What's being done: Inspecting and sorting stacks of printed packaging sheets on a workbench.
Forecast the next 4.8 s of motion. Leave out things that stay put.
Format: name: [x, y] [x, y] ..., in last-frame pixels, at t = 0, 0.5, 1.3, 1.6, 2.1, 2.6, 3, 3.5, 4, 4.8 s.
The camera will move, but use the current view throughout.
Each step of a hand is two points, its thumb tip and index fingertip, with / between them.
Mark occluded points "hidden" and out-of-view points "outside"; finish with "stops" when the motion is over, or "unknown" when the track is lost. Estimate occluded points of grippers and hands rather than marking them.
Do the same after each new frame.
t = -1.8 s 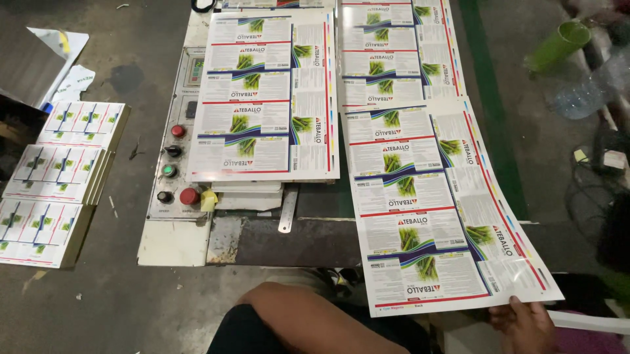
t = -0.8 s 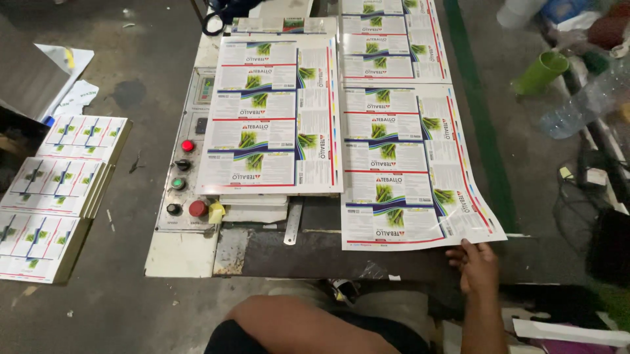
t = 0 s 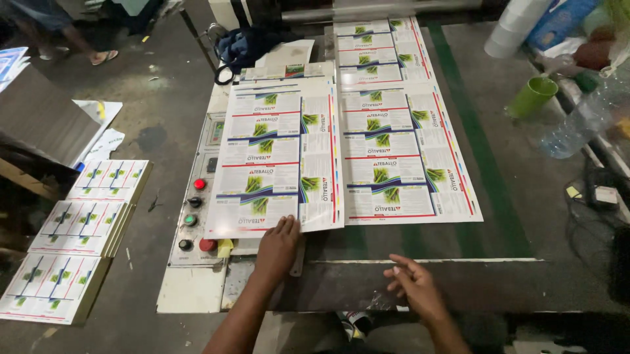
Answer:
printed label sheet: [279, 157] [316, 178] [416, 193] [445, 198] [435, 185] [426, 165] [432, 83] stops
printed label sheet: hidden [237, 159] [237, 159] [289, 157] [297, 159] [295, 161] [311, 166] [356, 187] [437, 194] [448, 196]
printed label sheet: hidden hidden hidden hidden hidden hidden [272, 139] [272, 139] [272, 139] [312, 161]
left hand: [292, 238]/[295, 221] [344, 263]/[344, 248] [316, 241]/[296, 213] [301, 230]/[296, 217] [301, 224]/[298, 220] [299, 228]/[296, 223] [325, 242]/[324, 233] [344, 249]/[340, 236] [313, 237]/[296, 210] [297, 219]/[295, 218]
right hand: [397, 271]/[393, 257] [357, 269]/[352, 252] [457, 276]/[455, 270] [486, 289]/[486, 279] [464, 272]/[462, 265] [446, 237]/[446, 232] [415, 260]/[412, 249] [404, 261]/[397, 258] [477, 284]/[475, 276] [481, 300]/[479, 293]

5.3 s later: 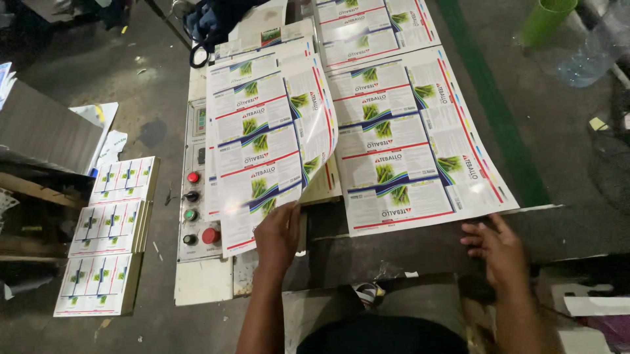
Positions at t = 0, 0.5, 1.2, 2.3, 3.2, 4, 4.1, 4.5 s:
printed label sheet: [274, 152] [328, 180] [417, 183] [429, 177] [360, 54] stops
printed label sheet: hidden [243, 134] [243, 134] [258, 144] [302, 181] hidden hidden hidden
left hand: [296, 208]/[294, 204] [379, 254]/[374, 243] [320, 219]/[303, 193] [295, 198]/[293, 195] [380, 251]/[375, 242] [191, 231]/[178, 237] stops
right hand: [481, 225]/[483, 213] [389, 248]/[384, 247] [498, 248]/[497, 237] [497, 260]/[495, 252] [403, 251]/[397, 244] unknown

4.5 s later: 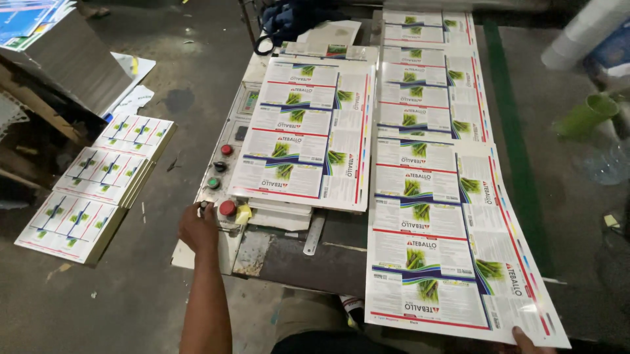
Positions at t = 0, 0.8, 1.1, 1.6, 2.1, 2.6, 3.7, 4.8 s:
printed label sheet: hidden [466, 208] [468, 187] [467, 101] stops
printed label sheet: [305, 133] [328, 133] [327, 134] [386, 164] [406, 212] [469, 235] [460, 197] [475, 118]
printed label sheet: hidden hidden hidden [320, 116] [320, 116] [332, 130] [347, 156] [414, 218]
left hand: [211, 204]/[199, 205] [321, 214]/[317, 195] [312, 201]/[312, 199] [383, 261]/[386, 247] [345, 223]/[343, 210] [323, 211]/[324, 201] [336, 220]/[334, 213] [343, 221]/[343, 210]

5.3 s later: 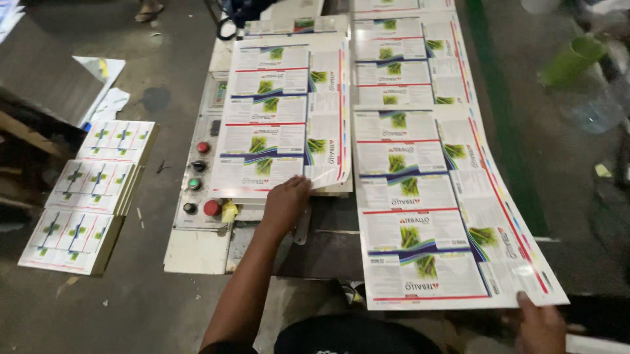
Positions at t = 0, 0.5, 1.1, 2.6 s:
printed label sheet: [448, 206] [441, 211] [424, 166] [411, 79]
printed label sheet: [283, 113] [273, 119] [285, 119] [352, 170]
left hand: [308, 193]/[304, 184] [304, 185]/[303, 181] [316, 198]/[313, 191] [311, 227]/[306, 208]
right hand: [520, 303]/[519, 291] [532, 291]/[534, 272] [484, 245]/[484, 238] [418, 242]/[415, 236]

